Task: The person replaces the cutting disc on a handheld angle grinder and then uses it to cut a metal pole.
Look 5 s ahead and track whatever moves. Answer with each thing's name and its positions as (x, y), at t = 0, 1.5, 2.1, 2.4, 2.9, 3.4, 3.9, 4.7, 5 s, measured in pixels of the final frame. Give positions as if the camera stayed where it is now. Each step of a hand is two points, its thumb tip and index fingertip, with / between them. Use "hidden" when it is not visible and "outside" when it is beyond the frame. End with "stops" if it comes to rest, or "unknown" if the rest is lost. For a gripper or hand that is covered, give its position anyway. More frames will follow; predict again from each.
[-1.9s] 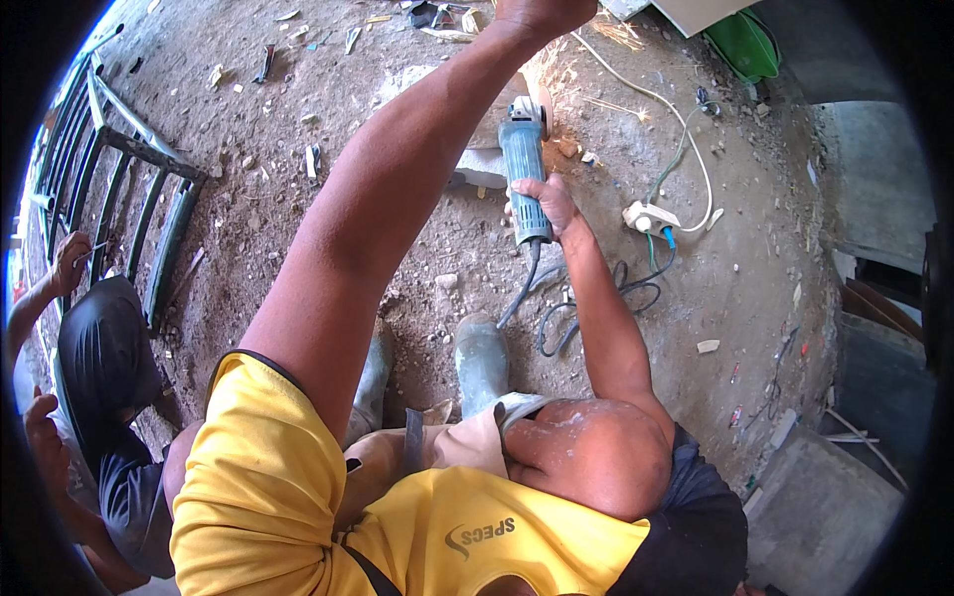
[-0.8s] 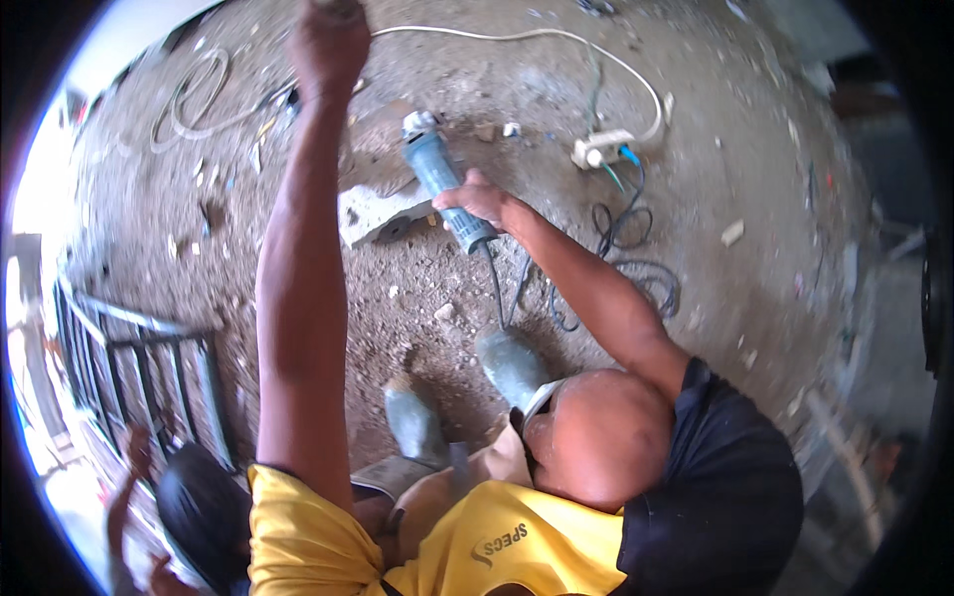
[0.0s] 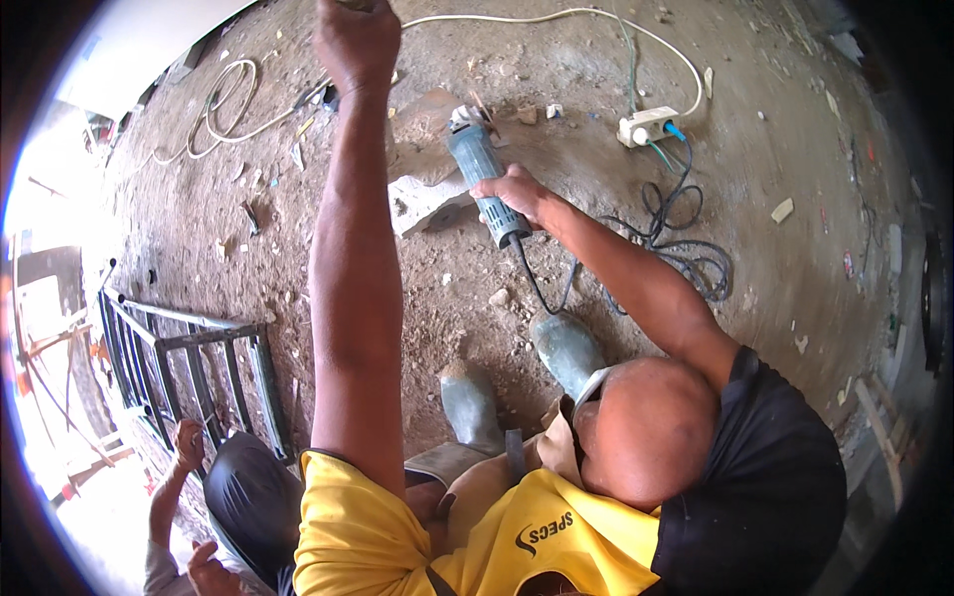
blue angle grinder: (483, 171) (561, 105) (567, 113) (605, 134) (603, 134) (565, 153) (557, 160) (546, 148) (546, 145)
hoe with wooden handle: (413, 137) (413, 134) (388, 138) (388, 138) (388, 138) (406, 140) (428, 142) (434, 140) (436, 141)
left hand: outside/(345, 5) (398, 10)/(341, 22) (595, 124)/(586, 142) (616, 138)/(623, 146) (577, 173)/(563, 162) (401, 3)/outside (374, 4)/(360, 12) (378, 1)/(369, 12) (377, 1)/(370, 12)
right hand: (475, 192)/(477, 193) (554, 137)/(556, 124) (559, 164)/(576, 138) (622, 155)/(599, 153) (605, 160)/(589, 159) (562, 171)/(561, 160) (549, 175)/(555, 168) (540, 165)/(546, 156) (540, 162)/(545, 155)

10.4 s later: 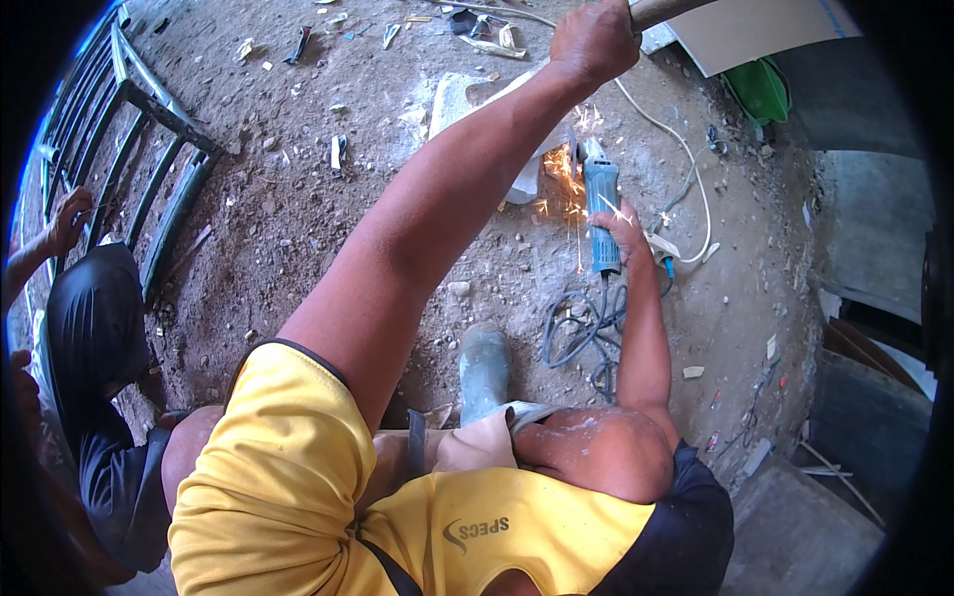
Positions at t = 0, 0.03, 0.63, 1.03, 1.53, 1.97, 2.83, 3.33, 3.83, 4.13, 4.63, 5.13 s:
blue angle grinder: (601, 201) (602, 201) (585, 205) (580, 204) (577, 202) (617, 208) (601, 220) (593, 206) stops
hoe with wooden handle: (553, 139) (554, 139) (552, 140) (549, 142) (548, 141) (539, 141) (524, 124) (524, 128) stops
left hand: (633, 23)/(618, 12) (633, 23)/(618, 11) (634, 22)/(618, 9) (634, 21)/(623, 2) (635, 21)/outside (632, 30)/(605, 24) (619, 56)/(601, 47) (627, 58)/(614, 43) (630, 55)/(626, 42) stops
right hand: (592, 216)/(597, 197) (591, 218)/(596, 200) (574, 215)/(574, 213) (567, 215)/(568, 213) (566, 209)/(567, 208) (606, 213)/(607, 210) (599, 226)/(596, 218) (589, 219)/(587, 212) (587, 220)/(585, 213) (582, 213)/(582, 208) stops

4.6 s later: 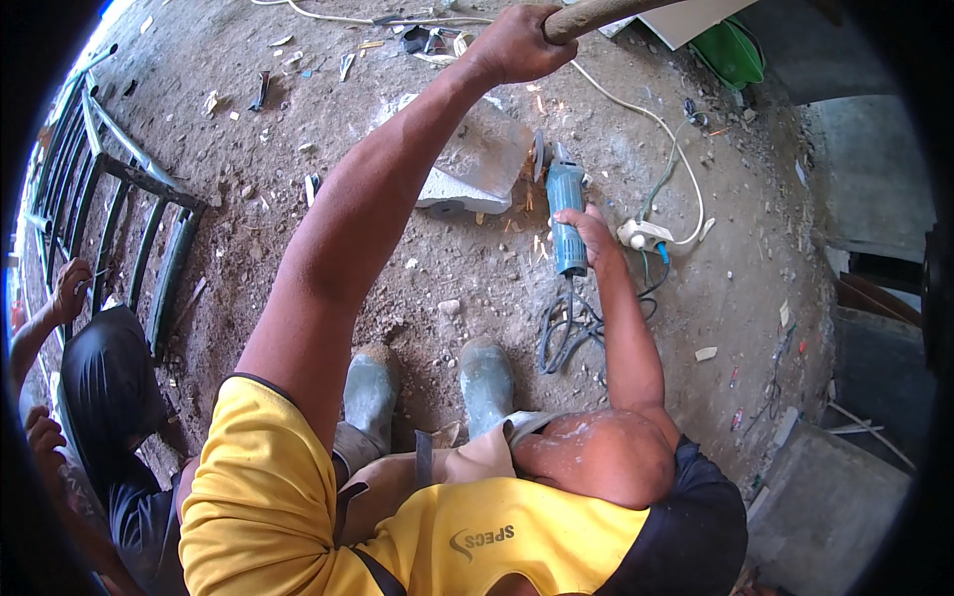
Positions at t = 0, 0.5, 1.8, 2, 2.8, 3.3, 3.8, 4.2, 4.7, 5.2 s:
blue angle grinder: (565, 203) (566, 201) (566, 199) (565, 202) (566, 198) (565, 197) (572, 201) (574, 184) (574, 181) (578, 170)
hoe with wooden handle: (479, 146) (478, 146) (478, 147) (478, 146) (480, 146) (481, 145) (478, 144) (463, 127) stops
left hand: (573, 39)/(571, 28) (571, 37)/(574, 25) (572, 33)/(579, 21) (571, 34)/(575, 23) (571, 34)/(575, 23) (570, 34)/(573, 22) (565, 28)/(560, 17) (512, 1)/(498, 4) (523, 2)/(508, 3) (523, 2)/(507, 1)
right hand: (557, 214)/(556, 209) (559, 215)/(559, 209) (559, 213)/(558, 208) (558, 215)/(557, 210) (557, 210)/(559, 205) (557, 210)/(559, 205) (560, 217)/(571, 204) (565, 205)/(590, 184) (563, 202)/(593, 175) (568, 194)/(603, 165)

